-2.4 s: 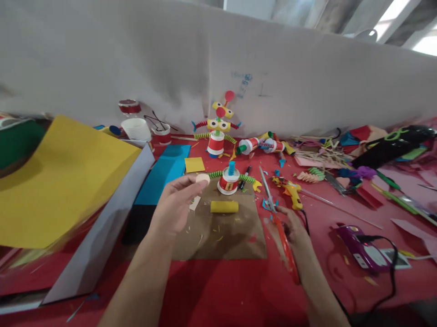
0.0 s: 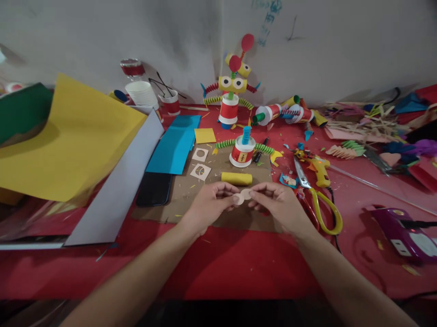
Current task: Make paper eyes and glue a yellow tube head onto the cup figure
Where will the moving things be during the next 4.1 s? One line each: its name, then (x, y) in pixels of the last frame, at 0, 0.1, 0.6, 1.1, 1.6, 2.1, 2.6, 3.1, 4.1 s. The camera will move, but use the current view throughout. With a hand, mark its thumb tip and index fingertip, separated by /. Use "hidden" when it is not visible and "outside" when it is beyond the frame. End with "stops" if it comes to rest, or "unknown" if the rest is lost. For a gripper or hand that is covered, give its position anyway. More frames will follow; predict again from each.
pale paper eye circle: (247, 193) (254, 191) (252, 207) stops
blue paper sheets: (174, 144) (174, 144) (174, 144) (174, 144) (174, 144) (174, 144) (174, 144) (176, 134) (183, 127)
left hand: (242, 198)/(241, 194) (241, 202)/(241, 200) (235, 201)/(241, 198) (232, 223)/(242, 208) (234, 219)/(241, 208) (204, 173)/(206, 176) (161, 167)/(163, 166) (176, 157)/(175, 157) (181, 152)/(185, 158)
right hand: (251, 191)/(250, 192) (257, 193)/(255, 193) (261, 207)/(252, 205) (256, 210)/(248, 205) (265, 205)/(256, 200) (279, 138)/(267, 140) (284, 165)/(276, 151) (253, 200)/(242, 190) (255, 201)/(243, 191)

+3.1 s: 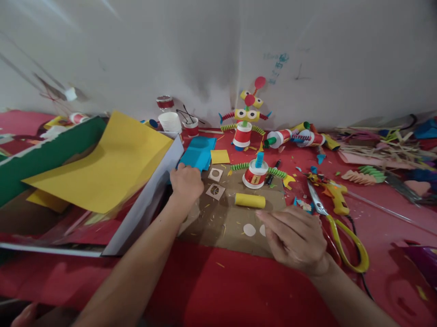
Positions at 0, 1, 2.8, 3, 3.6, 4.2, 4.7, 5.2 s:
dark blue marker pen: hidden hidden (285, 206) (350, 193) (303, 233) (299, 229) (295, 231) (294, 230)
left hand: (196, 177)/(194, 176) (200, 172)/(203, 178) (249, 224)/(259, 227) (234, 219)/(240, 225) (264, 258)/(270, 244) (256, 253)/(266, 236) (260, 253)/(266, 237) (260, 254)/(265, 238)
right hand: (269, 225)/(259, 215) (271, 226)/(260, 216) (273, 210)/(266, 207) (314, 203)/(285, 197) (279, 228)/(278, 225) (276, 226)/(276, 226) (272, 228)/(272, 230) (272, 228)/(272, 229)

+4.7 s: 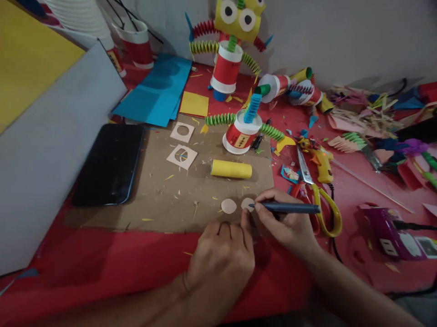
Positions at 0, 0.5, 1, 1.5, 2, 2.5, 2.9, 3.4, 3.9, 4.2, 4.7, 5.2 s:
right hand: (256, 206)/(256, 207) (255, 205)/(256, 206) (254, 204)/(255, 207) (254, 204)/(255, 206) (253, 206)/(254, 209) (257, 203)/(258, 207) (255, 203)/(255, 205) (264, 199)/(263, 203) (256, 204)/(255, 206) (255, 204)/(255, 207) (256, 203)/(256, 207) (259, 203)/(258, 205)

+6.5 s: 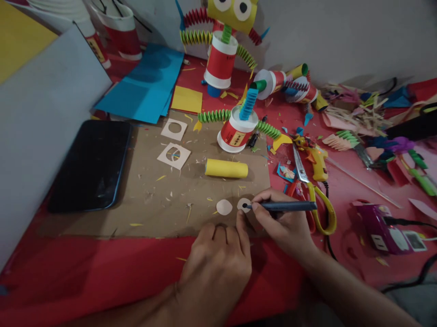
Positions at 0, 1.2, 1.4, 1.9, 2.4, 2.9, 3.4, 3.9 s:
dark blue marker pen: (281, 206) (282, 204) (282, 204) (280, 205) (279, 207) (280, 207) (287, 203) (290, 199)
right hand: (254, 205)/(253, 209) (254, 203)/(254, 208) (254, 203)/(254, 207) (252, 203)/(251, 205) (250, 207)/(248, 206) (252, 206)/(251, 208) (259, 200)/(258, 206) (263, 193)/(259, 196)

